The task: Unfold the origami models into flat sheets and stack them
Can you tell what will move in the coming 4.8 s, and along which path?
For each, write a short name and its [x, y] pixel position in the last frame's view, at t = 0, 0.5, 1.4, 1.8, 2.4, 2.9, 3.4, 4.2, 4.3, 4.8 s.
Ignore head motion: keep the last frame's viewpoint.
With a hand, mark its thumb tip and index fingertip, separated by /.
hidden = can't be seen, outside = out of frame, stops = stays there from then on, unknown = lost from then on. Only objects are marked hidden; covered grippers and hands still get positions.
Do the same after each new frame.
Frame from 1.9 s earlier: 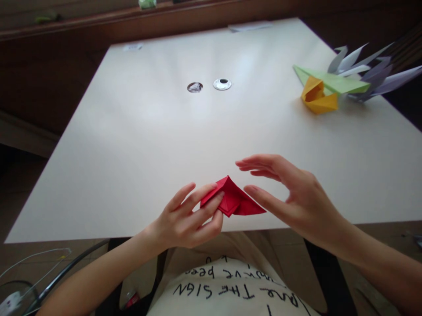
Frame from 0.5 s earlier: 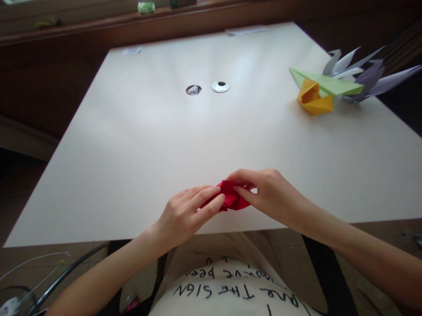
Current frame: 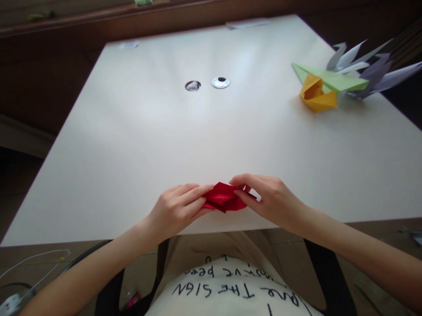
red origami paper: [224, 197] [224, 196] [227, 201] [219, 223] [215, 206] [221, 200] [217, 200] [214, 235] [214, 235] [215, 239]
left hand: [209, 206]/[210, 201] [206, 204]/[213, 200] [207, 213]/[208, 213] [232, 240]/[222, 195] [216, 203]/[221, 195] [216, 194]/[223, 190] [207, 190]/[217, 183] [228, 244]/[227, 210] [229, 247]/[230, 215] [228, 242]/[210, 208]
right hand: [238, 188]/[232, 189] [243, 190]/[232, 192] [245, 209]/[260, 212] [252, 224]/[261, 243] [240, 211]/[256, 214] [231, 190]/[229, 184] [227, 188]/[227, 195] [239, 238]/[231, 248] [240, 238]/[233, 250] [248, 247]/[240, 257]

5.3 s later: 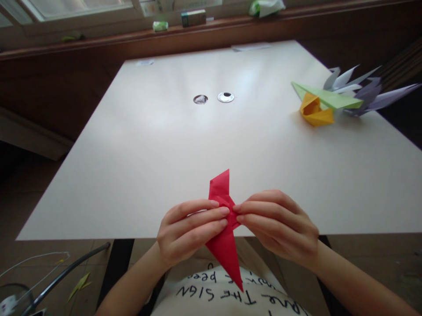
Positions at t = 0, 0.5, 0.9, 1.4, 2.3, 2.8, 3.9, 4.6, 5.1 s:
red origami paper: [226, 224] [218, 199] [218, 201] [223, 213] [233, 215] [234, 213] [246, 222] [229, 195] [222, 196]
left hand: [219, 231]/[229, 221] [217, 221]/[224, 220] [213, 205]/[221, 198] [214, 215]/[217, 209] [233, 216]/[235, 212] [228, 214]/[228, 212] [215, 235]/[222, 223] [212, 229]/[211, 175] [214, 193]/[223, 183]
right hand: [246, 220]/[239, 227] [233, 220]/[233, 218] [228, 216]/[229, 216] [240, 205]/[239, 207] [240, 211]/[236, 216] [246, 206]/[247, 206] [280, 227]/[284, 219] [247, 181]/[244, 189] [241, 205]/[239, 197]

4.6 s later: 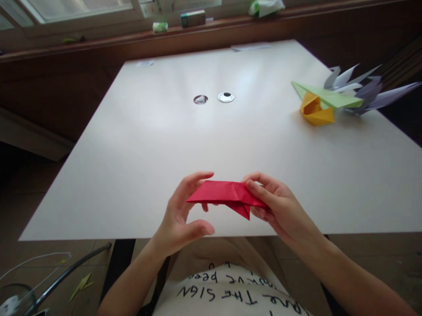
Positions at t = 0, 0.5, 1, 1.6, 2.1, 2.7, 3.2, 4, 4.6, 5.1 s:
red origami paper: [229, 195] [223, 196] [224, 195] [218, 188] [220, 189] [225, 190] [225, 194] [220, 193] [221, 206] [240, 187]
left hand: [213, 229]/[212, 175] [214, 192]/[224, 183] [217, 190]/[224, 182] [217, 190]/[220, 183] [215, 193]/[219, 183] [219, 193]/[222, 181] [216, 193]/[220, 183] [212, 189]/[218, 186] [210, 190]/[215, 195] [230, 206]/[231, 199]
right hand: [247, 181]/[245, 188] [242, 204]/[240, 197] [242, 192]/[233, 195] [230, 196]/[225, 200] [234, 191]/[230, 192] [242, 190]/[243, 188] [247, 200]/[242, 198] [229, 206]/[229, 207] [243, 227]/[237, 231] [253, 172]/[258, 169]

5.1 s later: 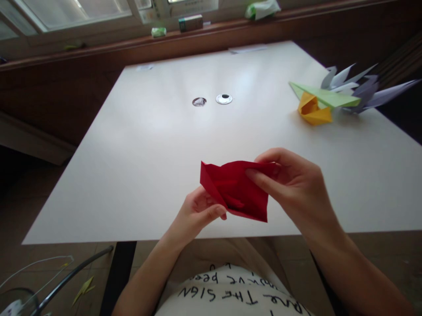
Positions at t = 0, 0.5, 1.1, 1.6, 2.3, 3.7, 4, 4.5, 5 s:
red origami paper: [236, 188] [221, 183] [225, 189] [214, 182] [224, 191] [218, 186] [219, 182] [221, 183] [224, 188]
left hand: [227, 206]/[228, 199] [219, 194]/[218, 207] [190, 182]/[195, 204] [213, 193]/[209, 197] [224, 205]/[218, 205] [212, 195]/[204, 174] [215, 197]/[208, 177] [218, 202]/[213, 180] [209, 193]/[218, 181]
right hand: [249, 172]/[253, 170] [229, 202]/[225, 187] [231, 204]/[223, 191] [234, 194]/[231, 194] [237, 190]/[225, 184] [229, 202]/[223, 205] [230, 196]/[226, 199] [229, 196]/[223, 199] [230, 197]/[224, 191]

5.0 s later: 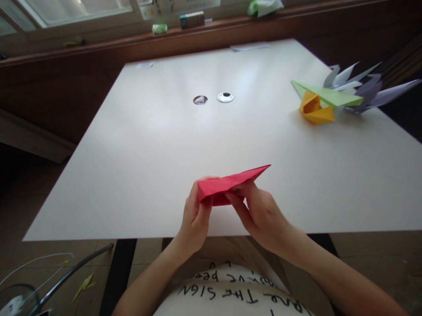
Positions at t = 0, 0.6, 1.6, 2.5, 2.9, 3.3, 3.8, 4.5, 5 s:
red origami paper: [226, 186] [226, 182] [229, 188] [227, 188] [220, 184] [212, 181] [232, 195] [232, 206] [235, 204]
left hand: [210, 191]/[219, 179] [229, 204]/[224, 182] [231, 202]/[234, 208] [203, 183]/[218, 189] [219, 192]/[223, 191] [201, 177]/[205, 175] [218, 187]/[220, 181] [225, 194]/[229, 195] [219, 196]/[224, 195]
right hand: [231, 195]/[225, 189] [239, 189]/[228, 189] [232, 193]/[232, 197] [235, 182]/[243, 169] [237, 183]/[243, 191] [242, 185]/[242, 182] [243, 179]/[243, 184] [236, 190]/[236, 200] [246, 187]/[252, 193]

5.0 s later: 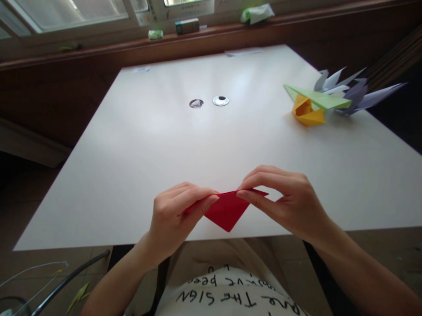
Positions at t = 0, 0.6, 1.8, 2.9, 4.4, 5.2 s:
red origami paper: [228, 208] [224, 212] [225, 216] [219, 172] [217, 190] [229, 186]
left hand: [213, 200]/[217, 199] [207, 187]/[208, 191] [211, 196]/[209, 200] [203, 182]/[202, 165] [198, 191]/[202, 195] [219, 207]/[215, 191]
right hand: [238, 191]/[244, 197] [244, 184]/[246, 190] [238, 192]/[235, 189] [239, 177]/[239, 172] [239, 189]/[240, 190] [261, 200]/[257, 195]

